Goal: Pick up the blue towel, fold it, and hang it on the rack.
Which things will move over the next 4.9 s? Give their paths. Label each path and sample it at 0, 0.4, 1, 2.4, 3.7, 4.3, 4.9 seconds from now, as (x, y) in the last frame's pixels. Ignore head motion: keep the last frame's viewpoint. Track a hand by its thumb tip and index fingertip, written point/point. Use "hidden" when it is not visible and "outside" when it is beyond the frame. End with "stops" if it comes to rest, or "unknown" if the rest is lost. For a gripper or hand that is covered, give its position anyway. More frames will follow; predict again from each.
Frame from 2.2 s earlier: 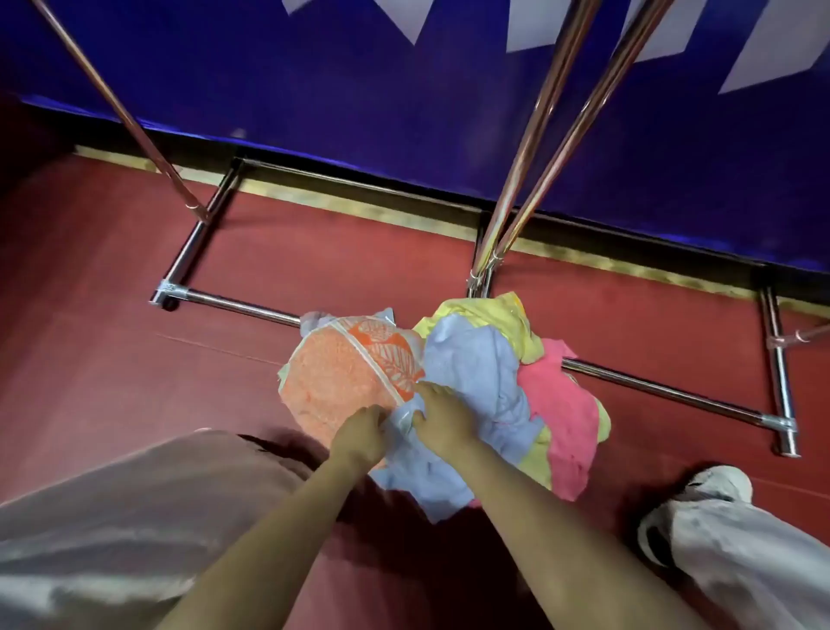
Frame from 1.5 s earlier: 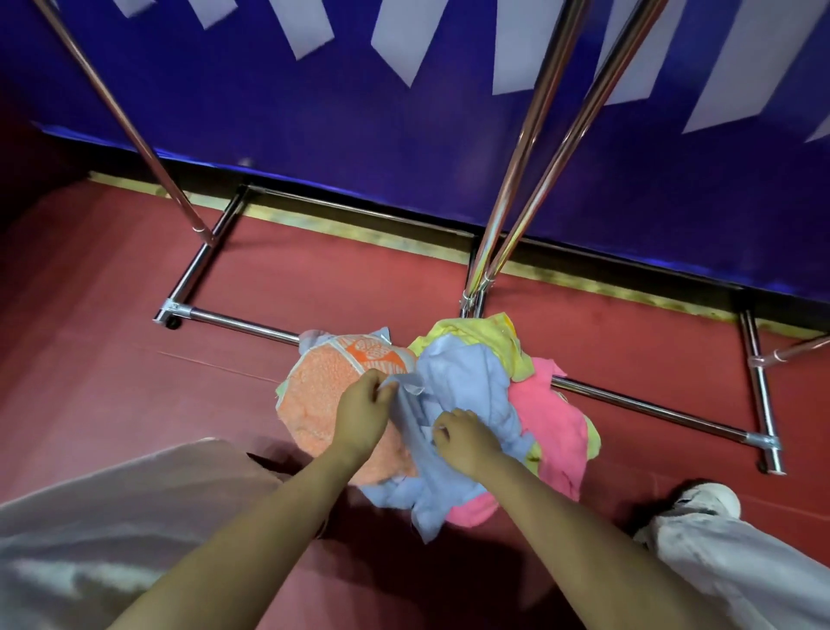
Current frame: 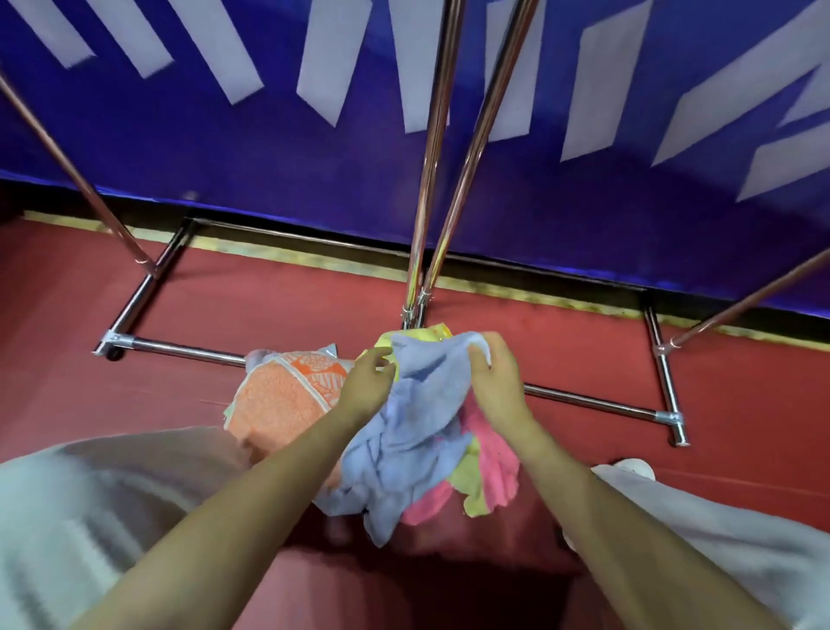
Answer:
light blue towel: (425, 403) (527, 504) (503, 572) (450, 530) (437, 584) outside (469, 609)
left hand: (388, 367)/(392, 354) (482, 405)/(496, 388) (502, 495)/(512, 509) (434, 463)/(449, 475) (267, 431)/(292, 431) (505, 546)/(515, 532) (451, 494)/(468, 507)
right hand: (472, 343)/(465, 349) (542, 413)/(516, 400) (531, 475)/(510, 477) (486, 482)/(481, 506) (546, 554)/(564, 570) (533, 525)/(513, 535) (503, 529)/(506, 552)

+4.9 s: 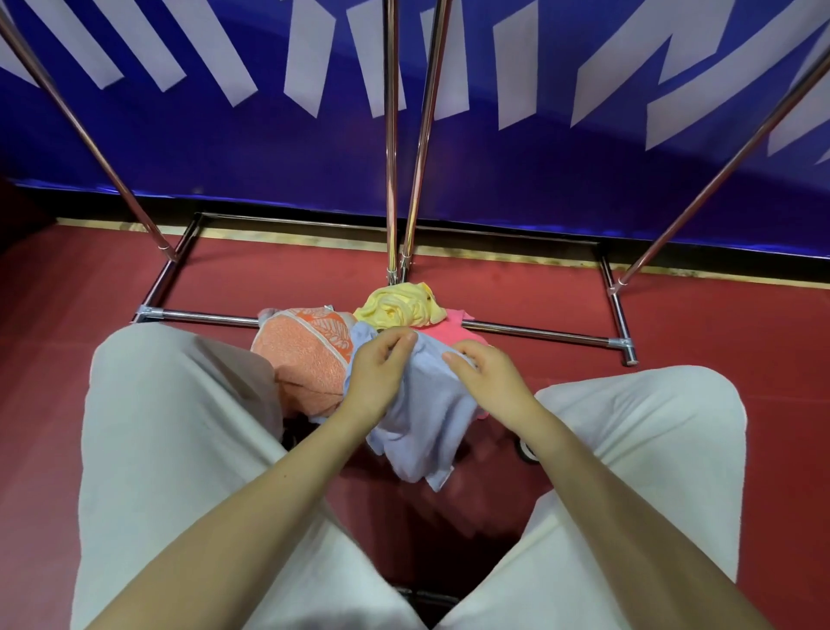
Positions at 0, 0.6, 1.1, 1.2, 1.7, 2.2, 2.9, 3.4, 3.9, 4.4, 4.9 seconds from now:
light blue towel: (425, 405) (422, 394) (443, 422) (454, 423) (453, 399) (427, 399) (425, 389) (436, 385) (422, 390) (411, 386) (413, 384)
left hand: (409, 335)/(421, 343) (299, 315)/(315, 330) (413, 359)/(426, 350) (425, 358)/(441, 346) (440, 355)/(448, 365) (405, 337)/(411, 344) (346, 311)/(351, 316) (362, 330)/(369, 333) (414, 328)/(420, 333) (411, 315)/(419, 323) (383, 327)/(400, 319)
right hand: (445, 356)/(448, 370) (488, 382)/(494, 396) (470, 354)/(463, 358) (468, 353)/(461, 355) (474, 335)/(458, 336) (461, 361)/(454, 361) (491, 369)/(499, 383) (516, 337)/(503, 332) (461, 338)/(447, 336) (420, 325)/(432, 335) (434, 312)/(449, 324)

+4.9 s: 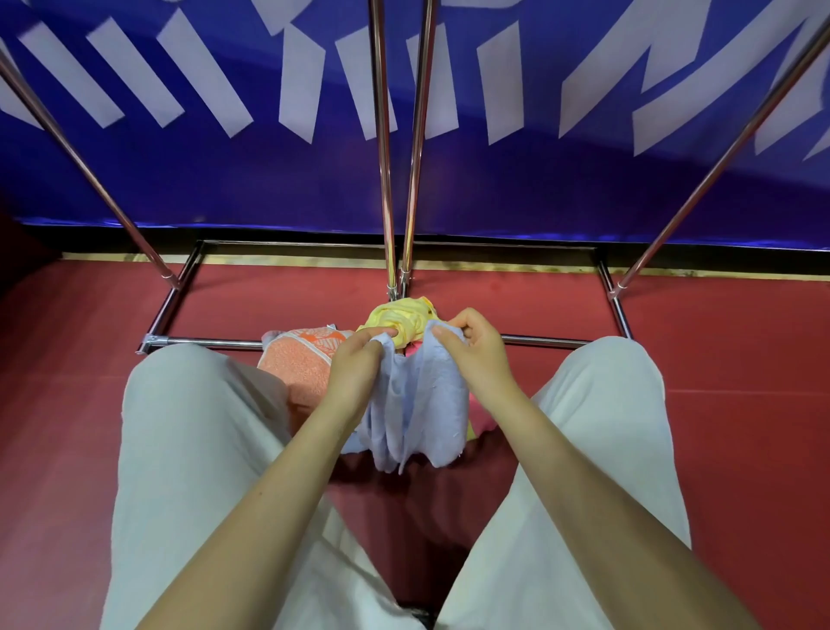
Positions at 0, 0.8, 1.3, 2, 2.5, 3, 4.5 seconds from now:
light blue towel: (418, 400) (425, 399) (421, 422) (422, 402) (398, 398) (388, 414) (368, 393)
left hand: (385, 344)/(401, 336) (386, 331)/(403, 341) (417, 344)/(434, 342) (409, 340)/(426, 339) (358, 314)/(371, 315) (308, 314)/(321, 309) (243, 354)/(251, 343)
right hand: (435, 327)/(449, 339) (478, 333)/(484, 348) (430, 344)/(418, 337) (420, 333)/(423, 339) (426, 378)/(432, 390) (470, 422)/(491, 445) (490, 371)/(494, 374)

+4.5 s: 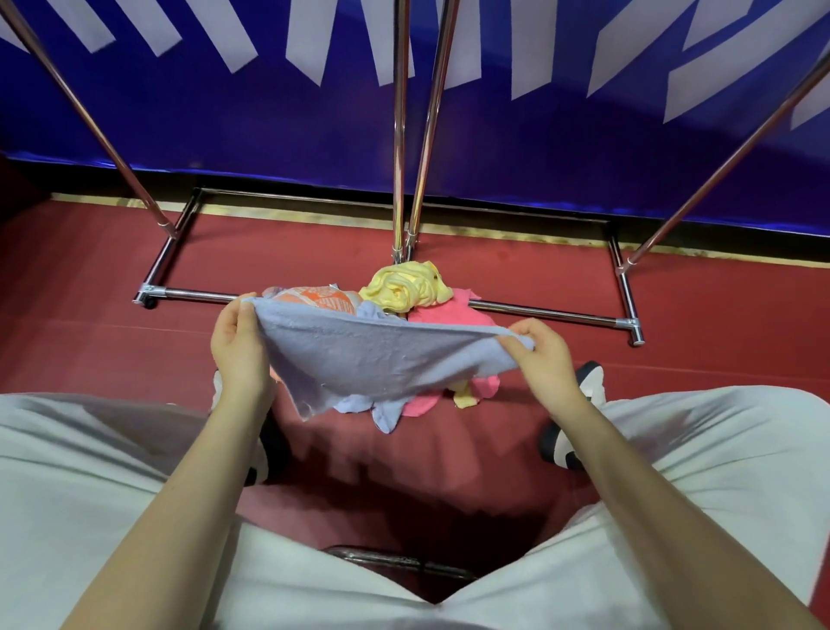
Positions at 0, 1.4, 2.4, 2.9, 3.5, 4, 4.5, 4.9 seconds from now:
light blue towel: (376, 353) (428, 376) (430, 393) (422, 400) (421, 420) (387, 375) stops
left hand: (248, 307)/(257, 296) (344, 328)/(357, 330) (422, 341)/(439, 341) (410, 338)/(424, 340) (417, 358)/(431, 359) (360, 327)/(378, 324) (361, 315)/(375, 309) (370, 320)/(383, 309)
right hand: (501, 339)/(506, 342) (498, 336)/(507, 352) (437, 343)/(437, 324) (439, 339)/(433, 338) (423, 354)/(421, 356) (424, 385)/(419, 371) (441, 361)/(441, 336) (446, 361)/(453, 360)

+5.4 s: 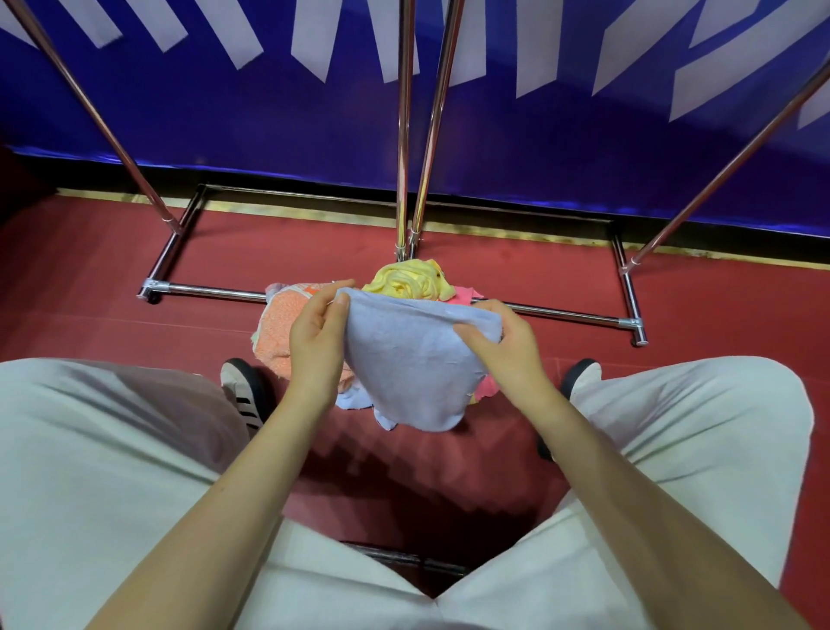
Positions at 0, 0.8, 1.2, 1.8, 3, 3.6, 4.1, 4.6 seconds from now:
light blue towel: (412, 357) (417, 362) (410, 358) (404, 348) (409, 349) (370, 341) (362, 340) (353, 248)
left hand: (343, 296)/(358, 287) (370, 304)/(382, 303) (380, 309)/(392, 304) (381, 298)/(396, 297) (383, 299)/(391, 280) (279, 274)/(277, 258) (282, 297)/(282, 283) (272, 232)/(274, 210)
right hand: (458, 327)/(462, 321) (447, 317)/(458, 320) (415, 305)/(419, 316) (412, 307)/(421, 275) (391, 381)/(398, 386) (416, 340)/(421, 357) (430, 345)/(423, 361) (354, 206)/(363, 224)

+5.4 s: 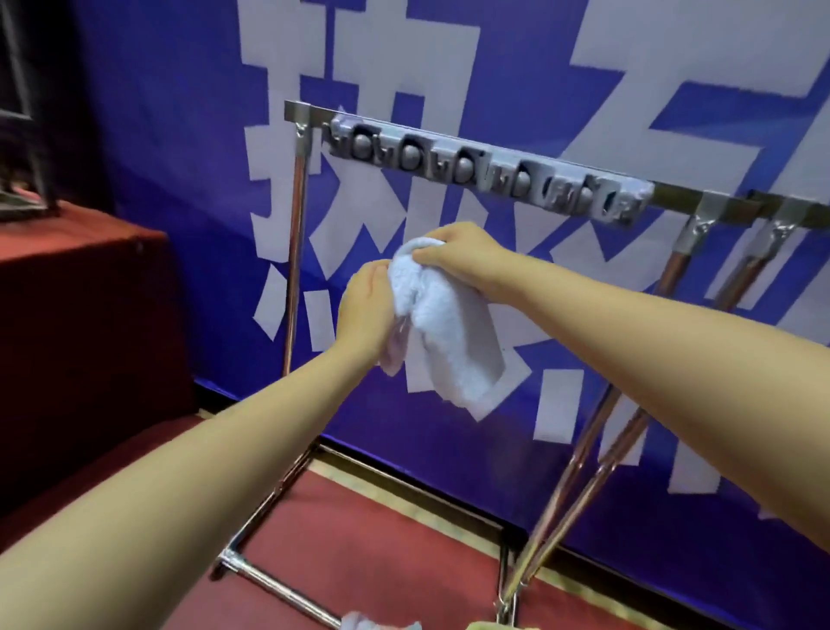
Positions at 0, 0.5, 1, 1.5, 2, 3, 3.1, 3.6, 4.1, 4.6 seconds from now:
light blue towel: (441, 318) (340, 169) (351, 178) (332, 194) (327, 194) hidden hidden hidden hidden hidden
left hand: (394, 268)/(409, 280) (300, 126)/(310, 143) (311, 122)/(323, 130) (300, 128)/(325, 148) (296, 149)/(319, 163) outside outside outside outside outside
right hand: (421, 258)/(412, 265) (331, 108)/(317, 103) (340, 110)/(335, 121) (333, 121)/(335, 134) (330, 115)/(332, 137) outside outside outside outside outside

